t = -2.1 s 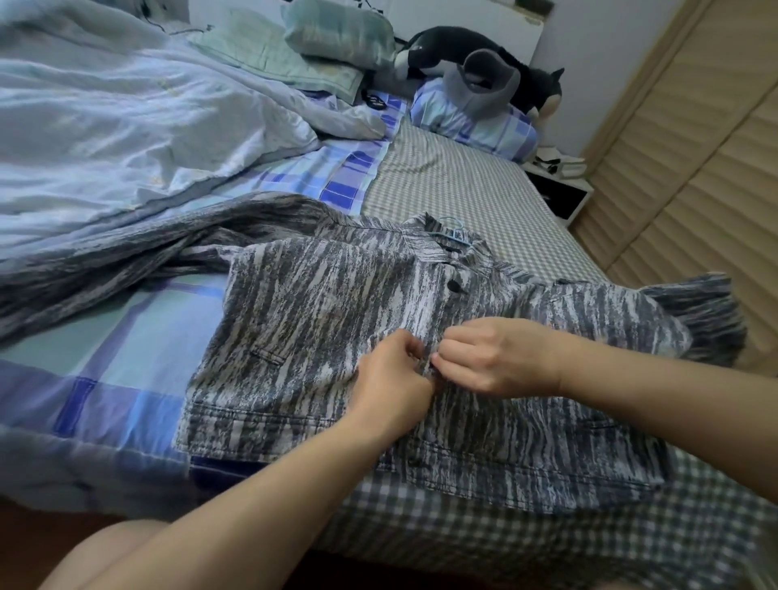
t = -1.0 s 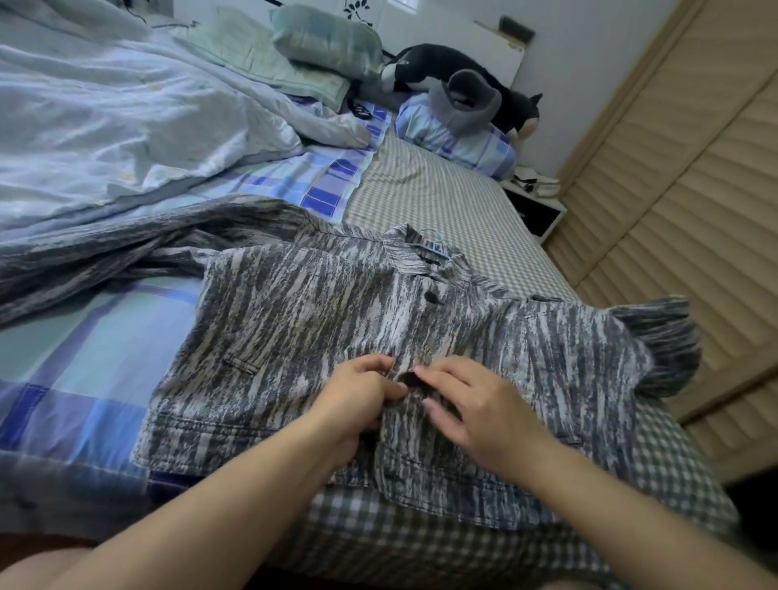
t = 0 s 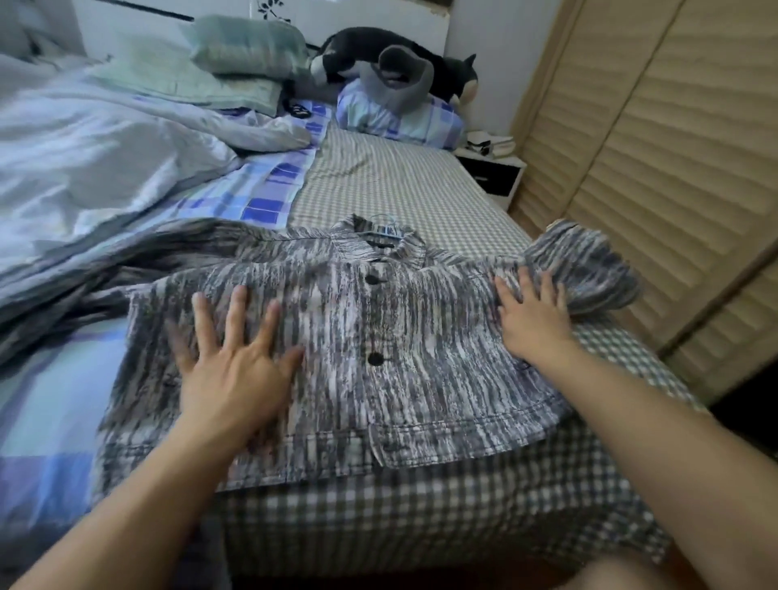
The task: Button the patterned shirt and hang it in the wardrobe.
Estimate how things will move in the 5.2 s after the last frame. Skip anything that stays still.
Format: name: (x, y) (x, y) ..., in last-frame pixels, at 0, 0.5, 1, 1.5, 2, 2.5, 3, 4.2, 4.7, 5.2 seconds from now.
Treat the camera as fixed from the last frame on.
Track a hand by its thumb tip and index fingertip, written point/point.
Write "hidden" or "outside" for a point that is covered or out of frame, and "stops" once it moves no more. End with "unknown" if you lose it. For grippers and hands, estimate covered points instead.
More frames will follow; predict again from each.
grey patterned shirt: (374, 335) (371, 320) (376, 323) (374, 323) (371, 323) (372, 323) (368, 325) (371, 324) (368, 322) (364, 323)
left hand: (300, 338)/(273, 295) (297, 354)/(290, 320) (363, 419)/(377, 434) (373, 432)/(363, 438) (400, 430)/(393, 397) (380, 418)/(382, 406) (386, 417)/(385, 410) (375, 417)/(360, 415) (380, 427)/(362, 411) (374, 421)/(362, 414)
right hand: (505, 305)/(502, 269) (403, 370)/(401, 322) (399, 433)/(402, 422) (389, 393)/(395, 392) (385, 391)/(393, 393) (386, 408)/(393, 404) (380, 393)/(396, 397) (395, 411)/(381, 410) (393, 409)/(375, 405) (381, 392)/(374, 389)

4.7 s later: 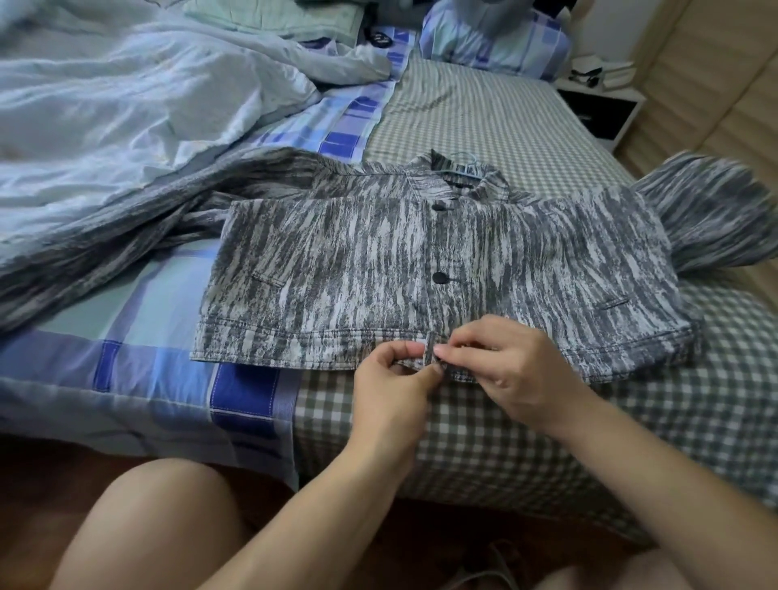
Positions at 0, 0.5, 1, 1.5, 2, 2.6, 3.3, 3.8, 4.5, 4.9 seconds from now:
grey patterned shirt: (440, 259) (436, 260) (439, 261) (436, 261) (437, 261) (439, 260) (437, 290) (443, 229) hidden hidden
light blue hanger: (464, 173) (464, 173) (464, 173) (464, 173) (464, 173) (464, 173) (461, 169) (492, 106) hidden hidden
left hand: (443, 368)/(425, 350) (437, 361)/(425, 353) (446, 363)/(437, 357) (432, 357)/(431, 370) (440, 358)/(422, 383) (409, 348)/(407, 352) (396, 205)/(389, 192) (393, 189)/(382, 186) unknown
right hand: (458, 351)/(440, 345) (447, 334)/(439, 330) (466, 340)/(446, 332) (450, 339)/(443, 337) (449, 337)/(439, 332) (487, 388)/(461, 339) (496, 169)/(491, 172) (504, 106)/(519, 97) unknown

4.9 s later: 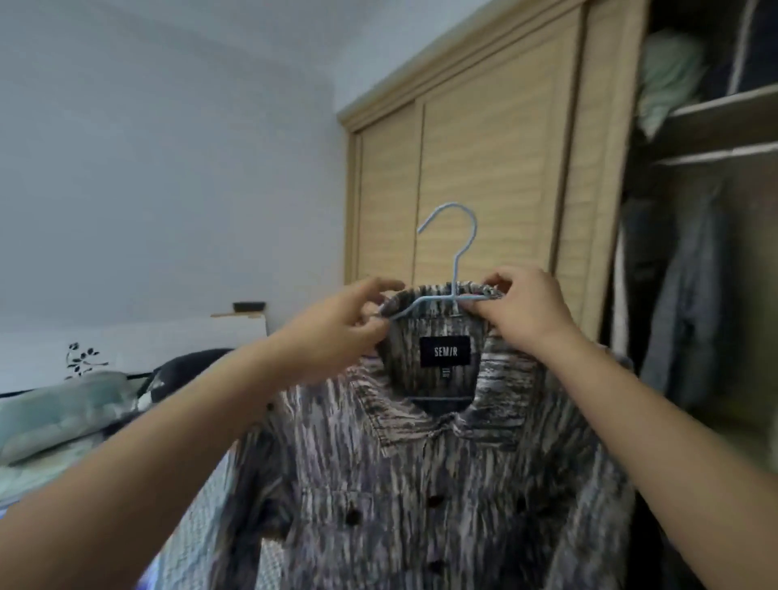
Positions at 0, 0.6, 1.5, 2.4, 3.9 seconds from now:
grey patterned shirt: (432, 493) (627, 484) outside outside (699, 288)
light blue hanger: (453, 294) (603, 309) outside outside (732, 218)
plain grey jacket: (687, 304) (687, 304) (687, 304) (687, 304) (644, 258)
left hand: (386, 323)/(403, 283) (593, 312)/(577, 318) (773, 282)/(761, 280) outside (641, 207)/(642, 202)
right hand: (453, 301)/(475, 292) (734, 384)/outside outside outside (731, 241)/(726, 220)

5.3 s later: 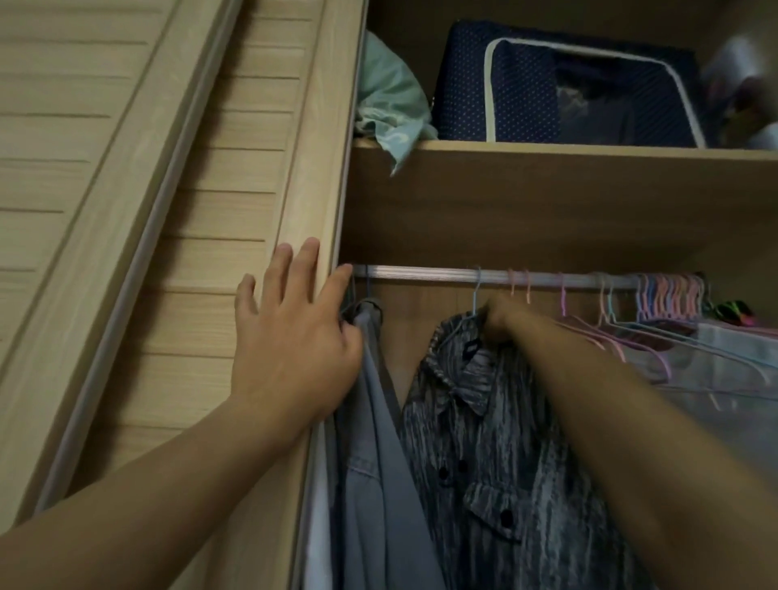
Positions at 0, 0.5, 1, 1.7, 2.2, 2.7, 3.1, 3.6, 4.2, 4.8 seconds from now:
grey patterned shirt: (498, 474) (542, 500) (495, 537) outside outside stops
light blue hanger: (474, 311) (477, 314) (415, 306) (428, 294) stops
pink hanger: (559, 328) (559, 328) (559, 328) (559, 328) (559, 328) (559, 328) (559, 328) (559, 328) (574, 345) (637, 387)
left hand: (344, 323)/(337, 263) (346, 329)/(340, 265) (349, 332)/(342, 269) outside outside/(565, 475) outside/(529, 480) (619, 544)/(538, 437) (613, 551)/(535, 459) (648, 557)/(569, 480) outside
right hand: (488, 334)/(485, 323) (544, 383)/(518, 340) (453, 372)/(443, 331) outside (721, 379)/(697, 351) (662, 379)/(644, 344) (659, 360)/(644, 352) (670, 359)/(657, 344) (659, 342)/(638, 343) (765, 414)/(724, 401)

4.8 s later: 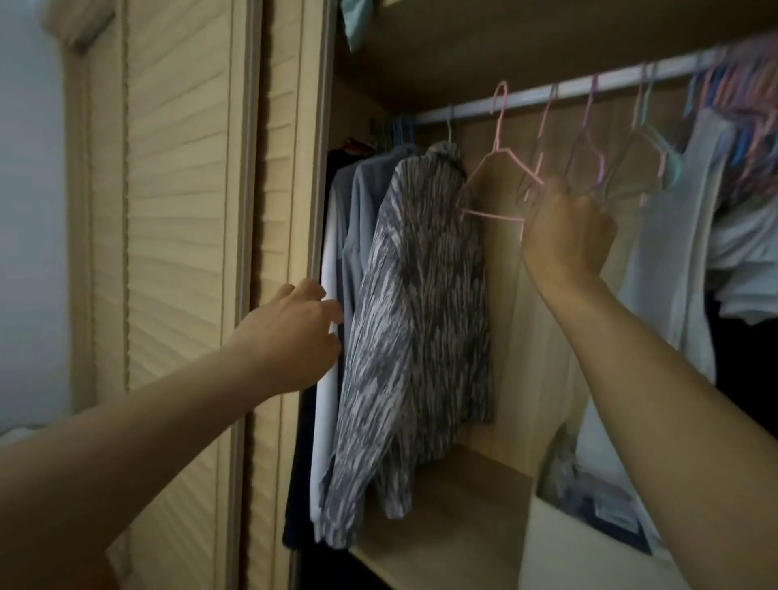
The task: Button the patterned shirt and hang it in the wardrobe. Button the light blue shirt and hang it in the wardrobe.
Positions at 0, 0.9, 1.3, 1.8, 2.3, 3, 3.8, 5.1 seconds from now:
pink hanger: (501, 185) outside outside outside stops
right hand: (558, 194)/(555, 188) outside unknown

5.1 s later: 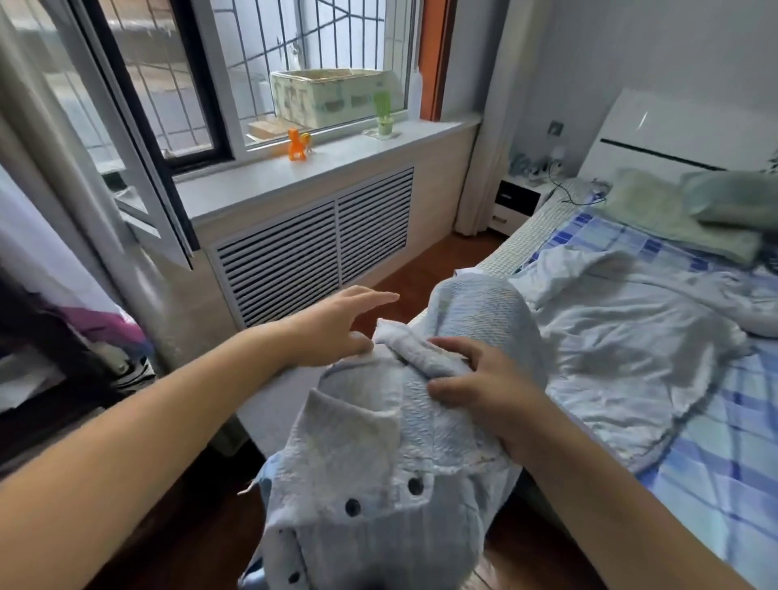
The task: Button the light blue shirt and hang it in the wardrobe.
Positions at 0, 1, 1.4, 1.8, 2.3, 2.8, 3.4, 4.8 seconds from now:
light blue plaid shirt: (401, 450) (680, 351) outside outside outside outside outside (731, 579)
left hand: (374, 347)/(399, 299) outside outside outside outside outside outside outside
right hand: (426, 393)/(419, 349) outside unknown

